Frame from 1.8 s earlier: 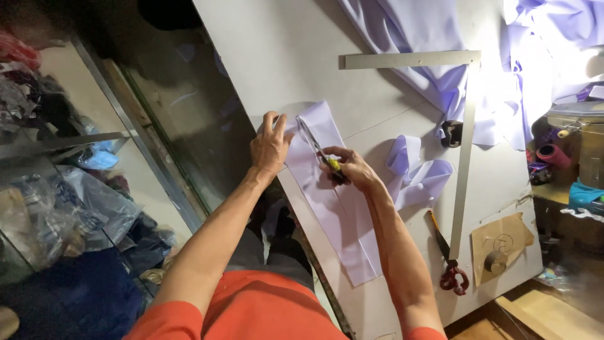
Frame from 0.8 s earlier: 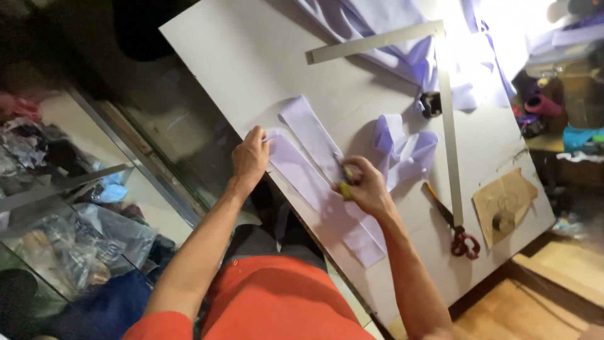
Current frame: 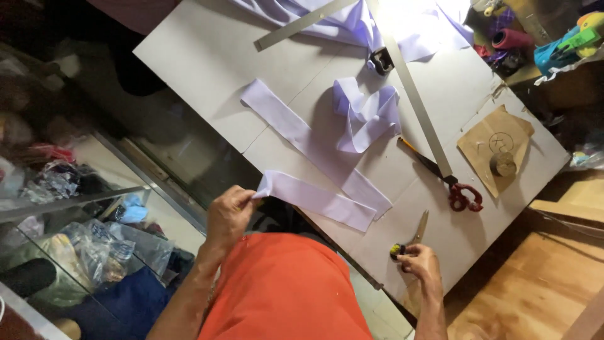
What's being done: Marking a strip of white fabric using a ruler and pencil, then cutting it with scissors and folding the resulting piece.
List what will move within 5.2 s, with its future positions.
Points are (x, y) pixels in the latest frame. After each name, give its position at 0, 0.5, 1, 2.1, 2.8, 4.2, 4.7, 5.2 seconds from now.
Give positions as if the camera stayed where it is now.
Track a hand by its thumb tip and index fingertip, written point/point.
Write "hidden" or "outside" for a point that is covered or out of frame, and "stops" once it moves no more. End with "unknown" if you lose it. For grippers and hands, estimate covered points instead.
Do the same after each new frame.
short white fabric strip: (316, 199) (317, 237) (301, 200) (302, 145) (292, 133) (328, 165) (333, 174) (496, 140)
short white fabric strip: (314, 148) (314, 148) (314, 148) (304, 140) (292, 128) (326, 167) (331, 176) (492, 141)
long white fabric strip: (365, 114) (365, 114) (365, 114) (359, 96) (388, 108) (387, 129) stops
left hand: (260, 199)/(261, 196) (299, 243)/(304, 243) (219, 141)/(221, 141) (251, 98)/(244, 93) (229, 70)/(218, 78) (241, 134)/(246, 128) (252, 143)/(253, 137) (252, 170)/(258, 168)
right hand: (396, 256)/(401, 250) (330, 267)/(328, 260) (380, 255)/(389, 255) (368, 99)/(364, 104) (423, 119)/(443, 100) (346, 176)/(368, 195) (352, 181)/(365, 180) (515, 147)/(553, 148)

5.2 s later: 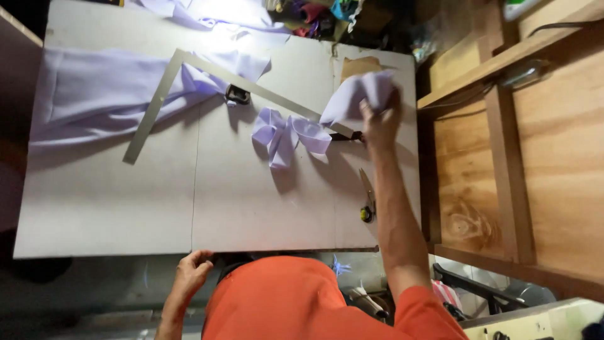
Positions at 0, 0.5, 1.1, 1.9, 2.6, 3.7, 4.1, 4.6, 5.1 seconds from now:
long white fabric strip: (287, 135) (283, 139) (286, 166) (264, 192) (275, 169) (250, 210) (232, 210) (237, 216) (243, 216)
yellow measuring tape: (108, 248) (108, 248) (108, 248) (174, 243) (100, 258) (111, 272) (124, 279) (124, 275) (110, 286)
left hand: (209, 264)/(214, 256) (242, 267)/(248, 255) (302, 199)/(298, 204) (85, 181)/(95, 175) (64, 201)/(71, 210) (114, 186)/(112, 190) (142, 204)/(132, 215) (131, 213)/(100, 199) (125, 189)/(109, 197)
right hand: (365, 103)/(387, 87) (309, 155)/(317, 136) (300, 259)/(307, 256) (386, 205)/(400, 201) unknown

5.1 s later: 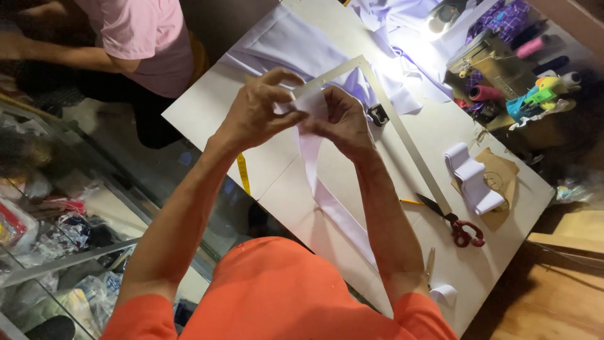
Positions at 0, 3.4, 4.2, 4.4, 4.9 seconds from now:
long white fabric strip: (330, 203) (277, 157) (306, 172) (305, 171) (300, 169)
right hand: (301, 123)/(312, 107) (385, 230)/(388, 229) (337, 205)/(337, 204) (338, 203)/(349, 199) (342, 190)/(352, 182)

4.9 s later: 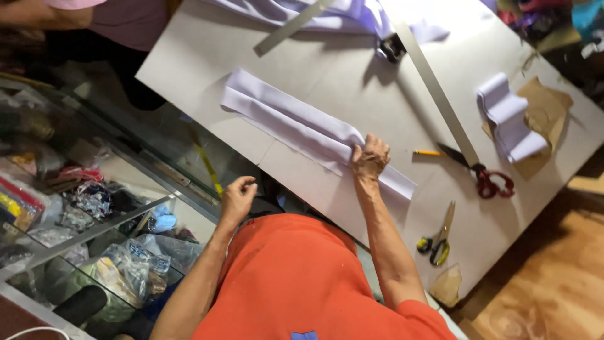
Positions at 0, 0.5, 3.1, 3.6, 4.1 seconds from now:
long white fabric strip: (307, 127) (295, 130) (406, 191) (356, 154) (347, 143)
left hand: (254, 185)/(254, 179) (284, 173)/(307, 181) (243, 97)/(233, 83) (290, 113)/(313, 126) (291, 133)/(291, 128)
right hand: (355, 148)/(366, 139) (318, 134)/(324, 132) (585, 275)/outside (321, 136)/(331, 128) (401, 179)/(407, 179)

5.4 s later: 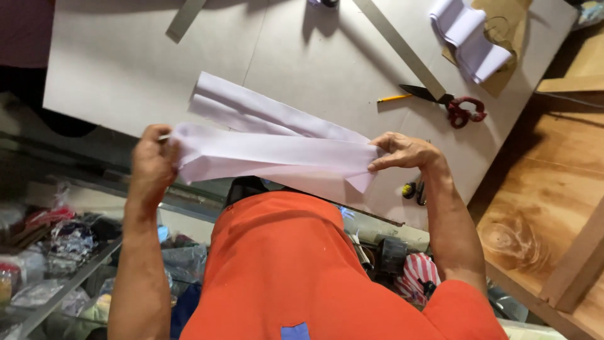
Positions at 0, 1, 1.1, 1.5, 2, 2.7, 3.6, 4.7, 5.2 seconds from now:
long white fabric strip: (278, 149) (292, 137) (293, 138) (306, 138) (308, 137) (306, 138) (299, 137) (308, 130) (309, 129)
yellow measuring tape: hidden (188, 150) (191, 150) hidden hidden (192, 138) (189, 136) (199, 145) (201, 139)
left hand: (179, 139)/(180, 133) (214, 111)/(217, 117) (225, 111)/(225, 115) (241, 105)/(237, 106) (237, 111)/(230, 111) (228, 102)/(225, 104) (216, 98)/(214, 100) (219, 95)/(216, 96) (198, 80)/(189, 78)
right hand: (367, 169)/(374, 170) (366, 162)/(369, 162) (366, 164)/(370, 165) (377, 166)/(381, 167) (379, 173)/(388, 172) (378, 174)/(386, 172) (377, 165)/(381, 169) (396, 163)/(395, 170) (426, 151)/(429, 154)

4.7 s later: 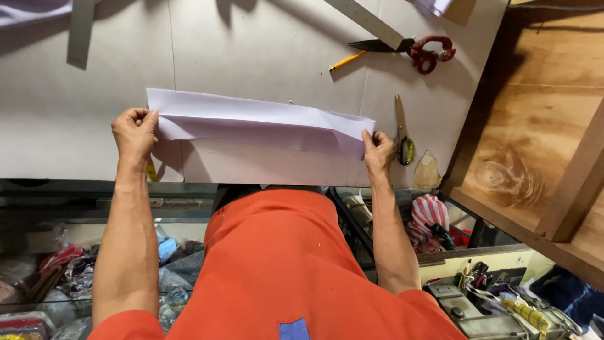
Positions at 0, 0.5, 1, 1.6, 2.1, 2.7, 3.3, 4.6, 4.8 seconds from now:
long white fabric strip: (261, 121) (250, 130) (249, 116) (244, 115) (245, 115) (248, 116) (243, 111) (239, 110) (237, 110)
yellow measuring tape: (152, 170) (142, 171) (114, 98) (97, 106) stops
left hand: (153, 111)/(150, 114) (112, 111)/(99, 112) (134, 118)/(130, 117) (141, 118)/(131, 119) (144, 118)/(136, 120) (145, 115)/(137, 114) (137, 111)/(137, 114) (130, 105)/(126, 105) (123, 111)/(117, 108)
right hand: (367, 130)/(368, 137) (387, 119)/(390, 122) (356, 107)/(366, 110) (285, 146)/(294, 108) (271, 154)/(272, 117) (316, 139)/(332, 108) (295, 144)/(309, 106) (309, 139)/(321, 106) (307, 142)/(320, 108)

